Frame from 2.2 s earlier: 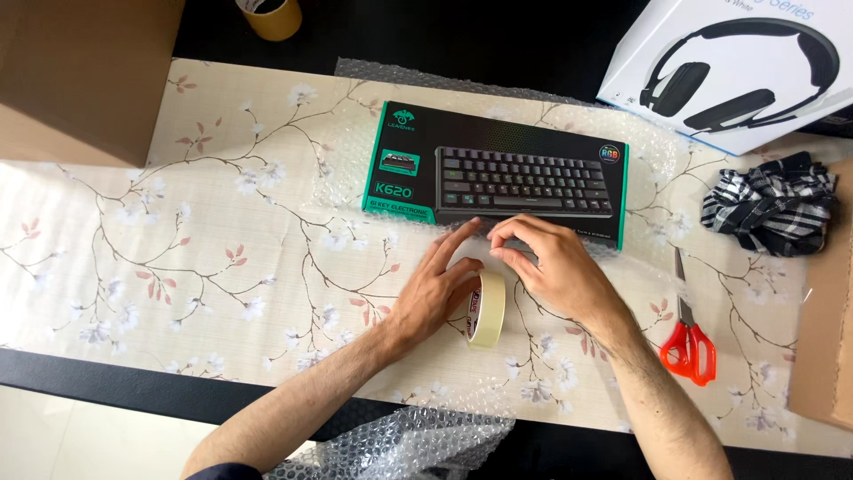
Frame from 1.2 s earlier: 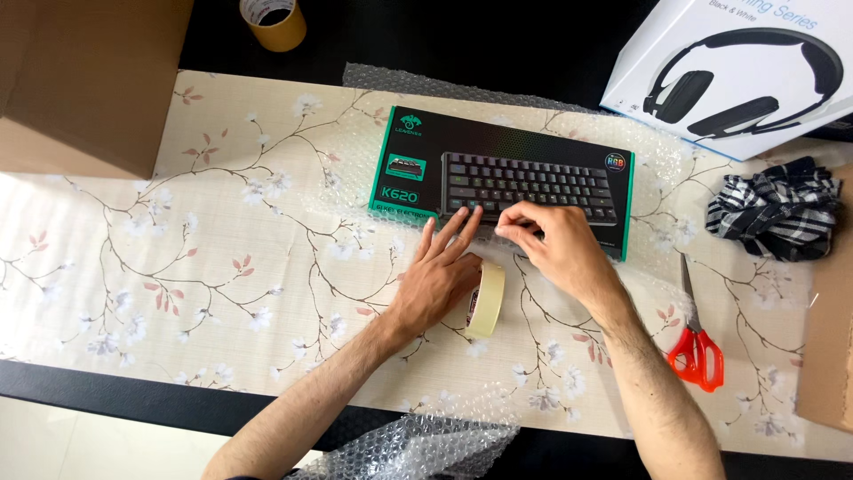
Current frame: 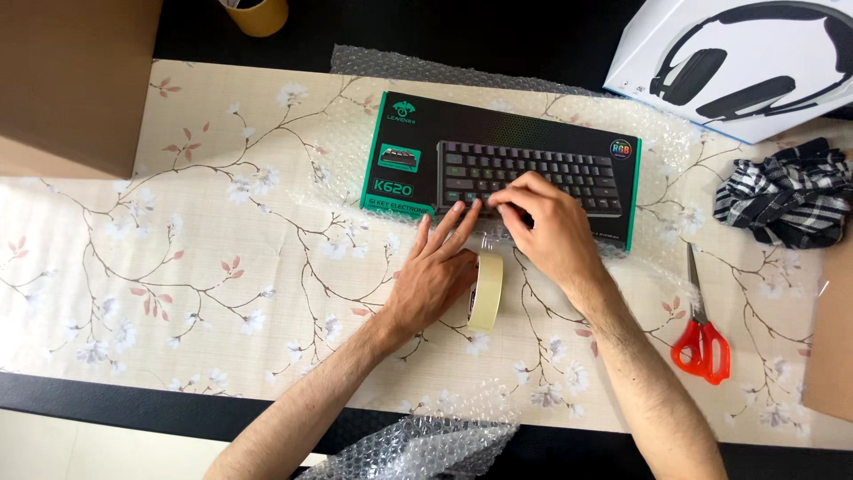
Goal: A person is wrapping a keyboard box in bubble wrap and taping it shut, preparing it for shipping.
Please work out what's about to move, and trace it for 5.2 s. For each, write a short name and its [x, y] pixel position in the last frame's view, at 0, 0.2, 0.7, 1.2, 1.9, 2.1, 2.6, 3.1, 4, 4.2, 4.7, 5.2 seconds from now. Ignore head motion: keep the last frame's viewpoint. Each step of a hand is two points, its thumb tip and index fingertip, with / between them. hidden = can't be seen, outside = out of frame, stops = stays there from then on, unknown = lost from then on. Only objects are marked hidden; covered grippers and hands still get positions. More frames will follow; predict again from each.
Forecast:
pale yellow clear tape roll: [484, 291] [484, 292] [484, 290] [485, 288] [483, 285] [481, 288] [481, 290] [481, 296] [485, 294] [485, 295] [486, 294] [464, 308]
red-handled scissors: [698, 321] [698, 321] [698, 321] [698, 321] [695, 320] [694, 318] [695, 326] [708, 338] [562, 284] [563, 281] [557, 272] [556, 287]
left hand: [477, 271]/[474, 261] [477, 271]/[474, 261] [476, 270]/[472, 260] [477, 268]/[470, 254] [462, 279]/[467, 266] [456, 295]/[474, 281] [489, 318]/[469, 313] [493, 321]/[501, 326] [502, 325]/[494, 352] [506, 325]/[486, 350] [497, 325]/[500, 351] [464, 338]/[439, 344]
right hand: [501, 210]/[491, 199] [504, 216]/[493, 209] [490, 231]/[488, 211] [485, 231]/[490, 212] [694, 344]/[703, 335] [675, 336]/[703, 334] [679, 364]/[707, 363] [674, 365]/[678, 341] [577, 312]/[574, 307] [570, 305]/[571, 303] [568, 294]/[574, 298] [584, 309]/[575, 314]

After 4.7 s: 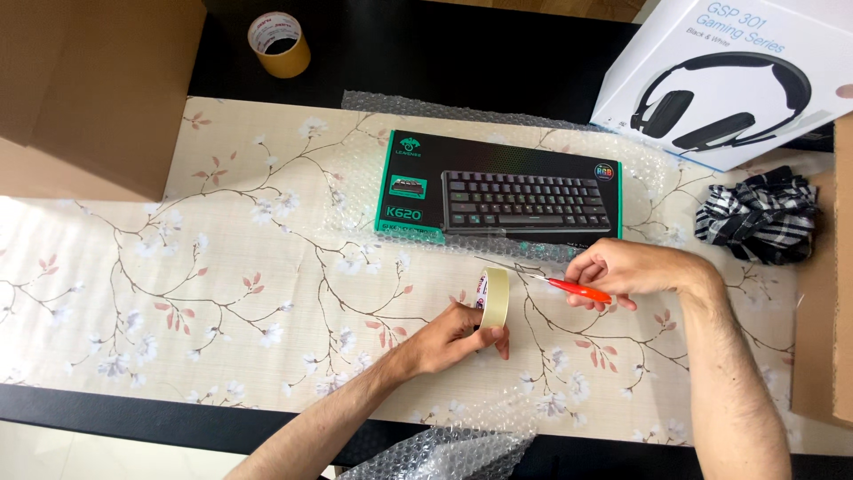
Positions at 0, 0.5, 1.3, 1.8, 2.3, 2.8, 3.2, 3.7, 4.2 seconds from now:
pale yellow clear tape roll: [492, 300] [471, 315] [436, 308] stops
red-handled scissors: [554, 283] [554, 298] [565, 324] stops
left hand: [502, 330]/[505, 356] [472, 344]/[448, 351] [476, 259]/[478, 254] [483, 242]/[484, 237] [491, 250]/[489, 244] [488, 255]/[483, 247] [482, 257]/[486, 244] [469, 265]/[492, 221] [444, 250]/[470, 205]
right hand: [566, 304]/[571, 308] [581, 319]/[572, 323] [497, 281]/[498, 262] [493, 270]/[494, 267] [506, 251]/[511, 241] [500, 254]/[503, 249] [500, 255]/[501, 248] [533, 250]/[534, 227] [544, 277]/[559, 231]

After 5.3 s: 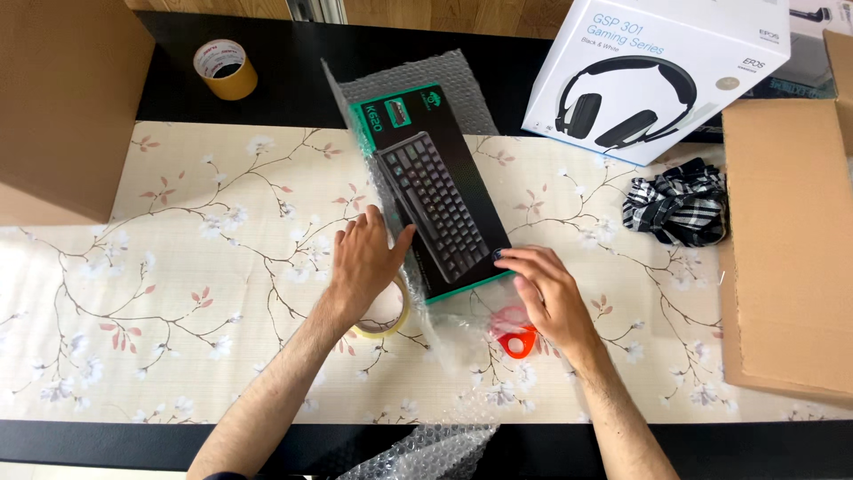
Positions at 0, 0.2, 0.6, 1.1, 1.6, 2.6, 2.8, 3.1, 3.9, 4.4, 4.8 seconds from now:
black and green keyboard box: [432, 189] [433, 194] [419, 193] [408, 187] [414, 199] [433, 202] stops
large bubble wrap sheet: [440, 207] [442, 214] [423, 211] [414, 206] [421, 213] [428, 221] [428, 221] [433, 221] [433, 211] stops
left hand: [419, 233]/[383, 232] [425, 247]/[374, 217] [389, 246]/[353, 202] [435, 294]/[405, 218] [355, 281]/[387, 224] [432, 287]/[432, 273] [431, 310]/[423, 288] [413, 291]/[409, 289] [401, 264]/[393, 265] [382, 248]/[371, 250] [367, 234]/[353, 235]
right hand: [517, 274]/[495, 265] [505, 273]/[490, 258] [466, 305]/[450, 284] [452, 317]/[439, 299] [521, 287]/[488, 265] [471, 308]/[471, 295] [474, 303]/[473, 295] [487, 293]/[482, 288] [521, 278]/[515, 271] [530, 272]/[537, 270] [532, 248]/[550, 255]

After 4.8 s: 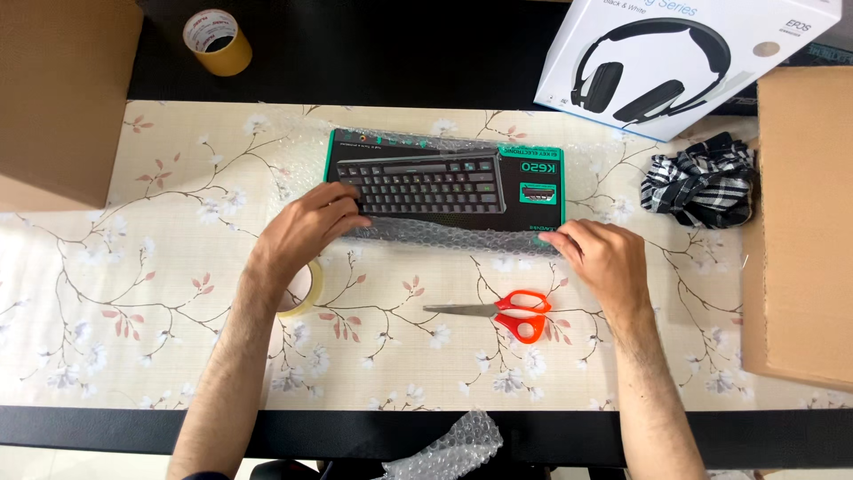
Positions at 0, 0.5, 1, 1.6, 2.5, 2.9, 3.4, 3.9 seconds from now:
pale yellow clear tape roll: [296, 287] [296, 287] [296, 287] [296, 287] [269, 280] [378, 298] [441, 278] [456, 270]
left hand: [370, 220]/[356, 221] [370, 216]/[359, 218] [445, 261]/[449, 226] [413, 242]/[406, 203] [335, 278]/[308, 287] [402, 317]/[395, 312] [455, 313]/[455, 290] [464, 300]/[464, 312]
right hand: [544, 234]/[563, 242] [464, 261]/[450, 241] [461, 258]/[447, 237] [465, 261]/[446, 242] [466, 264]/[446, 242] [464, 267]/[446, 242] [477, 262]/[455, 235] [466, 309]/[454, 246]

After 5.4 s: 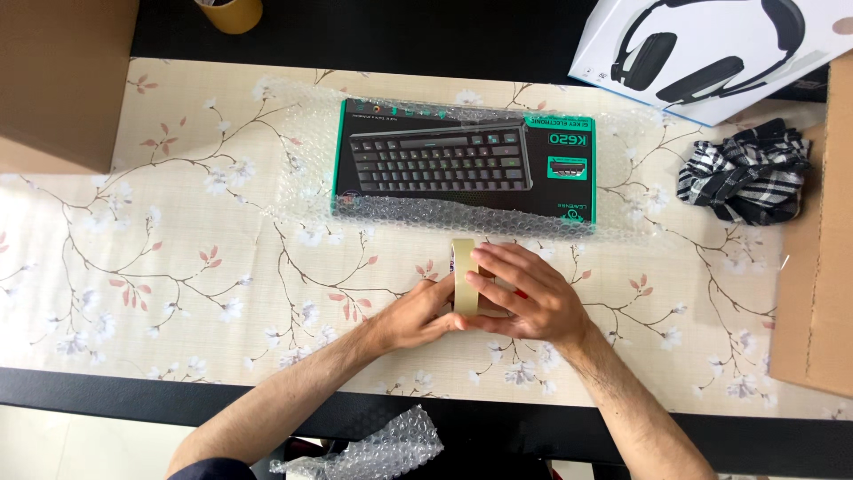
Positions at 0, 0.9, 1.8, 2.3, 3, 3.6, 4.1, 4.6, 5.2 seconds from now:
pale yellow clear tape roll: [464, 276] [476, 267] [466, 266] [461, 267] [468, 266] [467, 262] [459, 257] stops
left hand: [474, 329]/[468, 304] [453, 279]/[482, 288] [487, 311]/[473, 310] [467, 290]/[462, 311] [470, 312]/[472, 311] [478, 288]/[470, 304] [474, 298]/[471, 302] stops
right hand: [459, 325]/[460, 279] [473, 305]/[485, 243] [472, 305]/[472, 256] [470, 313]/[473, 291] [470, 316]/[470, 268] [470, 309]/[472, 266] [473, 292]/[481, 270] [471, 287]/[473, 275] [470, 290]/[462, 271]

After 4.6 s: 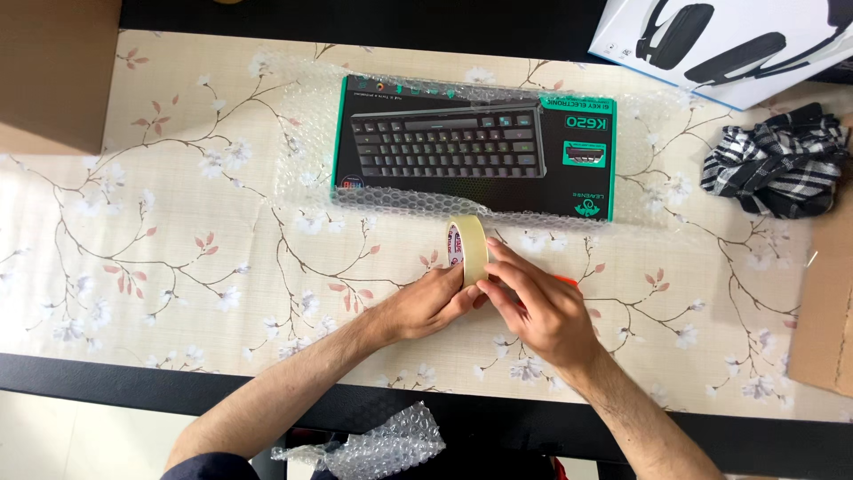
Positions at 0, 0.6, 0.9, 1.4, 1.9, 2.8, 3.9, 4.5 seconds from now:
right hand: [478, 283]/[481, 271] [477, 286]/[469, 266] [470, 285]/[464, 268] [472, 284]/[470, 276] [471, 283]/[469, 269] [485, 281]/[479, 280] [488, 285]/[496, 281] [482, 284]/[480, 273]

